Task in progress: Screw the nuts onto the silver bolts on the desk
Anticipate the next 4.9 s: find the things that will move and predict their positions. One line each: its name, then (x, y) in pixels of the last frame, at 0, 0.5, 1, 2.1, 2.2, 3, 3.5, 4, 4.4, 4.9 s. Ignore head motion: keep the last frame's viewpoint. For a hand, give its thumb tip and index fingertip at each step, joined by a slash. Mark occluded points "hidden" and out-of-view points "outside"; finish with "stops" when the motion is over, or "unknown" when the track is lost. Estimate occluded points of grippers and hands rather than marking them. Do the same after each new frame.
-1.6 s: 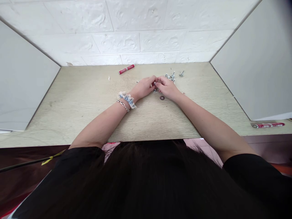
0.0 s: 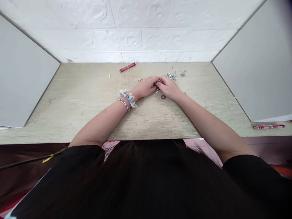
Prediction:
left hand: (155, 87)/(158, 86) (155, 87)/(158, 86) (155, 86)/(158, 86) (156, 85)/(157, 85) (156, 84)/(158, 84) (157, 82)/(159, 79) (156, 82)/(160, 80) (156, 82)/(160, 77) (155, 81)/(159, 79) (155, 80)/(159, 78)
right hand: (157, 84)/(155, 84) (157, 84)/(156, 84) (157, 84)/(155, 84) (157, 83)/(154, 83) (157, 80)/(155, 83) (156, 76)/(156, 85) (155, 77)/(156, 86) (155, 78)/(157, 86) (157, 82)/(158, 86) (155, 79)/(157, 85)

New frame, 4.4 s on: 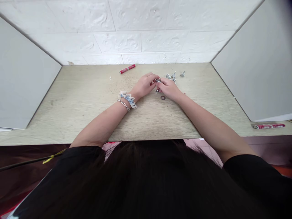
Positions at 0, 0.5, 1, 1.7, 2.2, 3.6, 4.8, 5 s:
silver bolt: (158, 80) (158, 79) (157, 80) (158, 81) (157, 81) (155, 86) stops
left hand: (155, 82)/(159, 80) (154, 81)/(159, 79) (155, 80)/(159, 78) (155, 83)/(161, 79) (155, 83)/(160, 80) (154, 87)/(157, 87) stops

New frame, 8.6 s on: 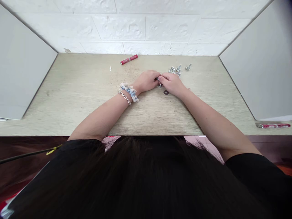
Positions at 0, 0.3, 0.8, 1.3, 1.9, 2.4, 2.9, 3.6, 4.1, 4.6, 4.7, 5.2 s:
right hand: (158, 77)/(161, 84) (159, 77)/(162, 84) (158, 78)/(163, 84) (158, 78)/(163, 84) (157, 78)/(162, 84) (158, 78)/(161, 84) (160, 77)/(161, 79) (157, 77)/(158, 76) (158, 71)/(161, 83) (158, 73)/(161, 83) (158, 72)/(161, 83) (157, 76)/(159, 79)

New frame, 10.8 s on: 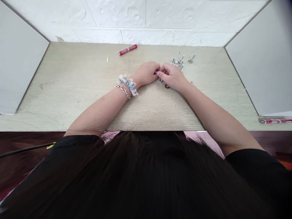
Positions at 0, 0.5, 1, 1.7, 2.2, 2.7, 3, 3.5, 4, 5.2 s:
silver bolt: (156, 72) (156, 72) (156, 72) (156, 73) (157, 73) (157, 73) (157, 73) (157, 72) (158, 71) (166, 69)
small silver nut: hidden hidden hidden hidden hidden hidden hidden (155, 72) (156, 72) (163, 69)
left hand: (162, 73)/(161, 74) (164, 73)/(160, 75) (162, 73)/(160, 75) (159, 74)/(159, 76) (159, 74)/(160, 76) (159, 74)/(159, 75) (160, 74)/(160, 75) (161, 74)/(162, 75) (162, 73)/(160, 76) (163, 67)/(154, 79)
right hand: (156, 74)/(161, 76) (156, 74)/(161, 75) (157, 74)/(161, 76) (155, 74)/(161, 75) (158, 73)/(162, 75) (156, 73)/(161, 75) (155, 74)/(161, 75) (156, 73)/(160, 72) (158, 66)/(164, 76) unknown

